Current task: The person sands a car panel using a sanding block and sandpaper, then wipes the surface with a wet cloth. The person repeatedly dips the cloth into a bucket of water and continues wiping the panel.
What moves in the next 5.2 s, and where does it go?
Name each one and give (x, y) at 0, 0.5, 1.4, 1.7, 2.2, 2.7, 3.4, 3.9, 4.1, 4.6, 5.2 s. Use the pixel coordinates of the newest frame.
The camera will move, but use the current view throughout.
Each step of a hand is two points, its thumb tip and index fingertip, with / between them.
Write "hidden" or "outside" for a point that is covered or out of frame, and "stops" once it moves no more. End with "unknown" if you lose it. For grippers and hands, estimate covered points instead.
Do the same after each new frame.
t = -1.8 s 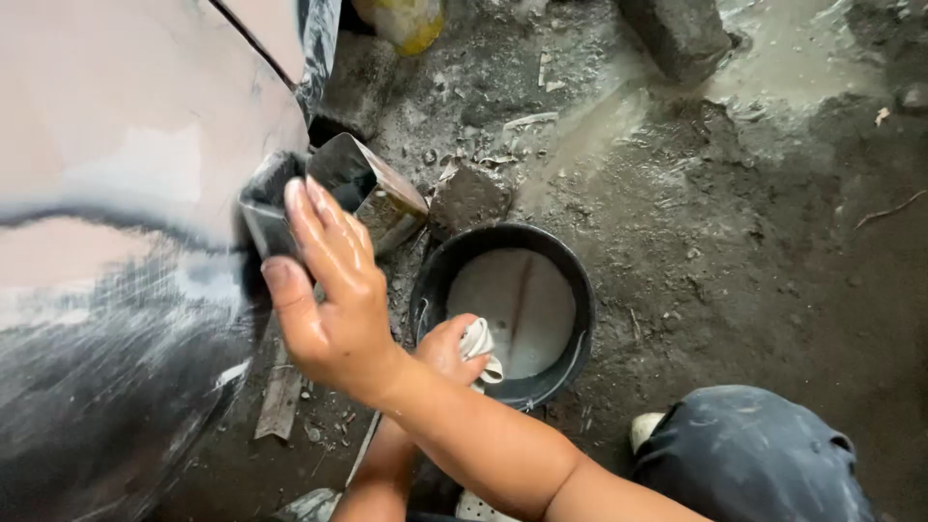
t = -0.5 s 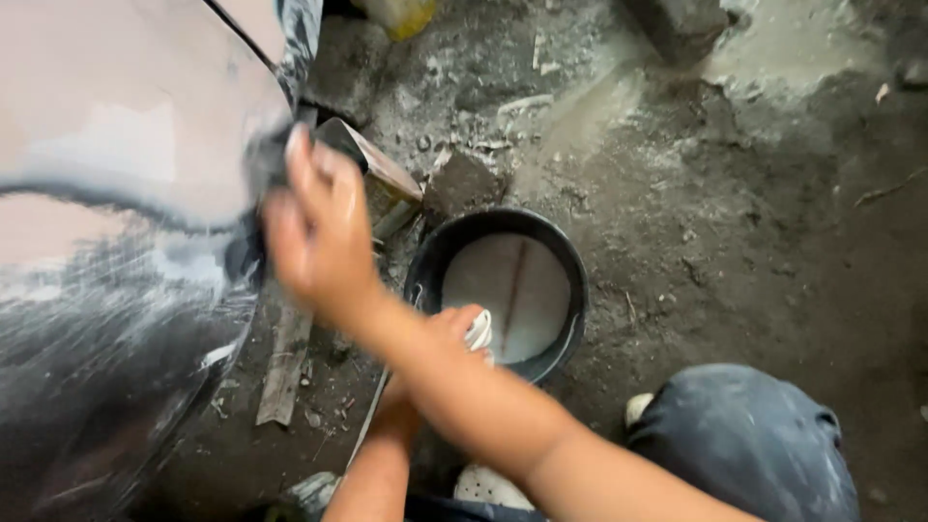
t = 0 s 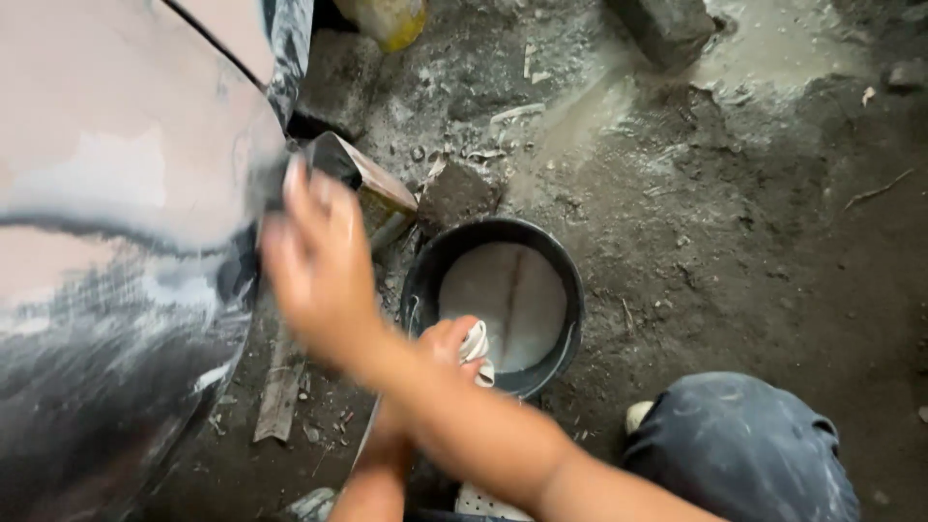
dark sanding block wrapped in sandpaper: (271, 184) (288, 125) (286, 207) (278, 226) (297, 175) (296, 194) (287, 113) (157, 200) (261, 92) (354, 182) (490, 243)
white cloth: (477, 349) (483, 324) (486, 345) (481, 346) (485, 341) (485, 339) (479, 324) (467, 332) (472, 312) (491, 323) (490, 269)
left hand: (482, 358)/(466, 311) (482, 369)/(477, 328) (483, 364)/(476, 325) (479, 364)/(472, 324) (483, 363)/(477, 318) (479, 362)/(471, 321) (480, 357)/(473, 314) (474, 353)/(466, 311) (475, 353)/(465, 310) (489, 338)/(487, 304) (493, 286)/(488, 275)
right hand: (274, 233)/(292, 176) (288, 218)/(295, 156) (283, 258)/(301, 205) (284, 267)/(299, 218) (280, 216)/(286, 191) (296, 246)/(315, 200) (288, 176)/(297, 118) (234, 220)/(214, 140) (267, 151)/(279, 90) (354, 200)/(362, 168) (499, 249)/(499, 237)

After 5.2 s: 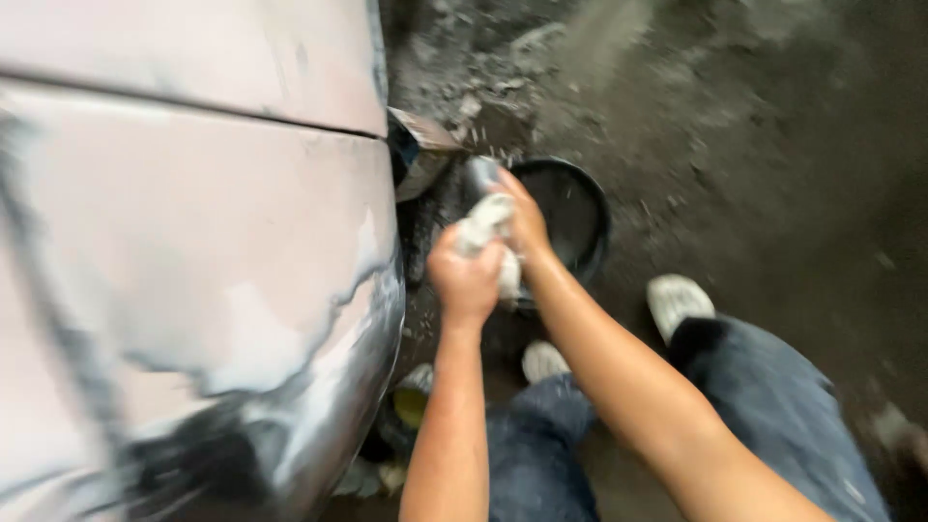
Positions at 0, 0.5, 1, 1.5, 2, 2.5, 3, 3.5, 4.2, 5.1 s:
dark sanding block wrapped in sandpaper: (484, 177) (448, 214) (466, 170) (444, 182) (429, 178) (433, 185) (438, 190) (423, 195) (410, 191) (393, 160)
white cloth: (490, 236) (526, 280) (527, 214) (503, 173) (497, 179) (516, 255) (530, 202) (545, 149) stops
left hand: (493, 240)/(487, 227) (465, 285)/(466, 264) (448, 267)/(484, 244) (437, 243)/(454, 215) (376, 254)/(427, 231) (456, 291)/(465, 256) (471, 425)/(459, 397) (443, 407)/(441, 381) (436, 379)/(430, 361) (439, 371)/(431, 363)
right hand: (494, 186)/(493, 167) (460, 211)/(461, 184) (458, 199)/(468, 175) (445, 215)/(452, 175) (437, 215)/(437, 186) (432, 210)/(442, 165) (434, 210)/(439, 181) (419, 230)/(432, 178) (406, 233)/(419, 183) (387, 216)/(399, 155)

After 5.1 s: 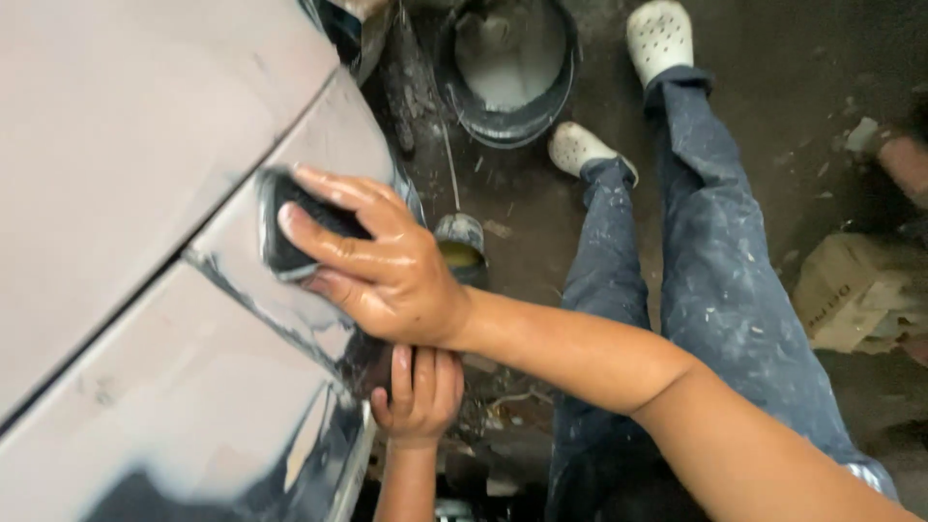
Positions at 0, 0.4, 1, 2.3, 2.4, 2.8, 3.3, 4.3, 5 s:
dark sanding block wrapped in sandpaper: (297, 225) (315, 245) (325, 265) (322, 308) (342, 313) (297, 203) (326, 170) (353, 161) (355, 137)
left hand: (448, 355)/(438, 346) (454, 366)/(449, 355) (463, 375)/(448, 360) (435, 369)/(432, 354) (439, 363)/(435, 349) (437, 375)/(435, 359) (436, 369)/(427, 360) (434, 363)/(426, 354) (428, 354)/(419, 344)
right hand: (325, 291)/(300, 228) (339, 310)/(309, 260) (319, 314)/(302, 249) (356, 339)/(319, 306) (368, 329)/(331, 296) (315, 247)/(298, 198) (316, 222)/(312, 158) (356, 198)/(362, 143) (357, 181)/(357, 127)

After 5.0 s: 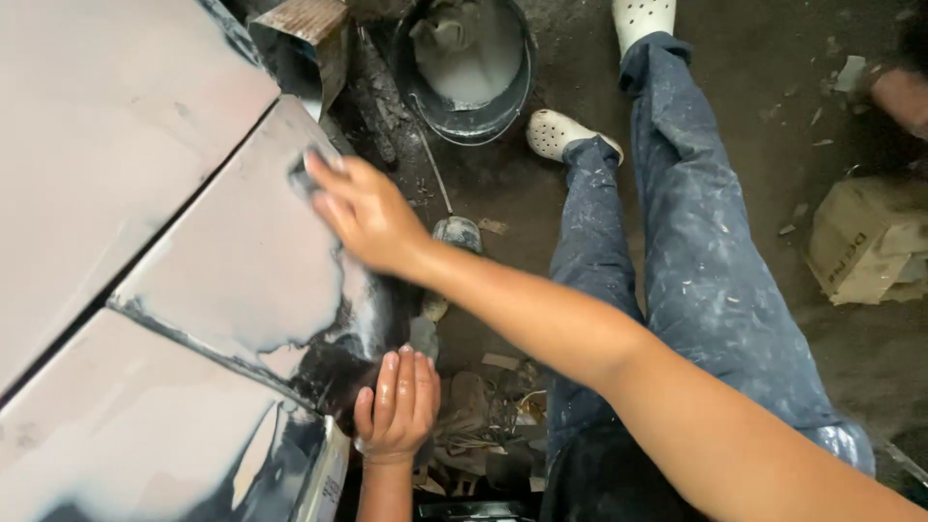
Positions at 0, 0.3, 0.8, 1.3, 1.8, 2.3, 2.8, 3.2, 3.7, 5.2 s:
dark sanding block wrapped in sandpaper: (307, 177) (335, 221) (270, 173) (318, 271) (328, 214) (270, 153) (316, 282) (333, 268) (301, 242) (248, 154)
right hand: (319, 217)/(306, 168) (336, 250)/(320, 204) (289, 209)/(276, 155) (343, 281)/(326, 230) (339, 248)/(322, 193) (290, 190)/(286, 142) (339, 297)/(330, 236) (355, 282)/(342, 226) (330, 282)/(305, 230) (281, 201)/(248, 143)

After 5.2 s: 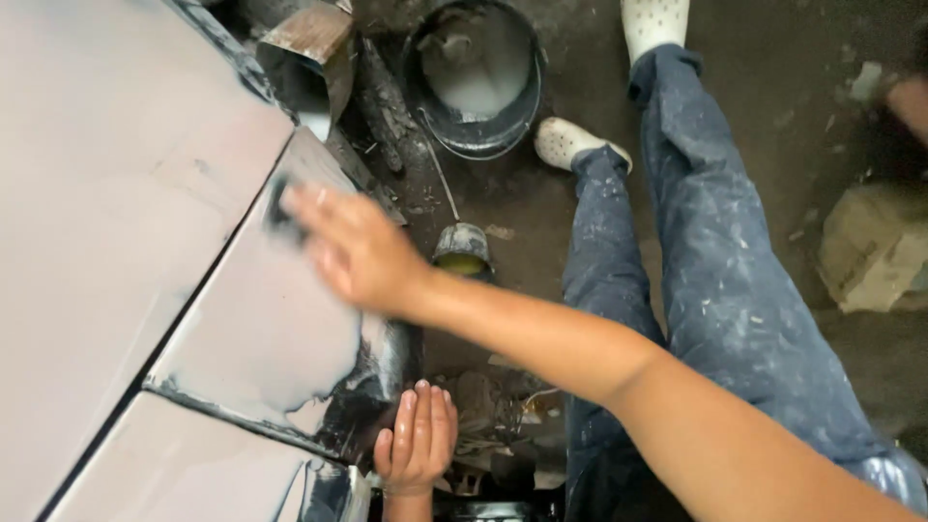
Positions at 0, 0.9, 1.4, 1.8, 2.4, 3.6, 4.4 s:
dark sanding block wrapped in sandpaper: (286, 207) (290, 197) (286, 373) (271, 337) (282, 347) (330, 262) (338, 183)
left hand: (445, 392)/(435, 383) (448, 391)/(438, 382) (454, 398)/(441, 395) (450, 390)/(440, 392) (450, 387)/(439, 374) (461, 412)/(446, 399) (472, 410)/(458, 400)
right hand: (313, 250)/(287, 198) (293, 233)/(288, 182) (285, 360)/(267, 312) (269, 335)/(245, 292) (282, 326)/(267, 286) (325, 260)/(318, 236) (322, 187)/(321, 174)

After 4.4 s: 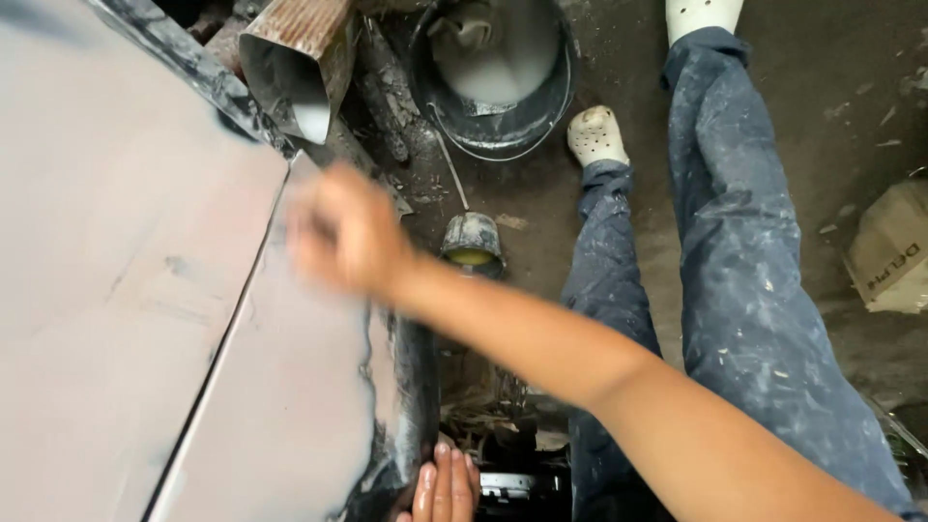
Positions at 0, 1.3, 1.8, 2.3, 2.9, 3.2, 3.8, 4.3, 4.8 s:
dark sanding block wrapped in sandpaper: (312, 228) (333, 270) (315, 180) (307, 193) (271, 249) (298, 206) (311, 259) (315, 192) (322, 312)
left hand: (468, 461)/(453, 449) (473, 478)/(469, 474) (467, 473)/(462, 467) (483, 468)/(473, 456) (487, 463)/(476, 452) (475, 452)/(461, 440) (476, 460)/(460, 446) (465, 477)/(452, 468) (489, 493)/(480, 483)
right hand: (292, 235)/(293, 217) (334, 273)/(327, 251) (300, 189)/(310, 156) (322, 221)/(313, 181) (286, 294)/(262, 234) (286, 254)/(280, 194) (336, 280)/(309, 236) (330, 216)/(316, 175) (344, 315)/(314, 269)

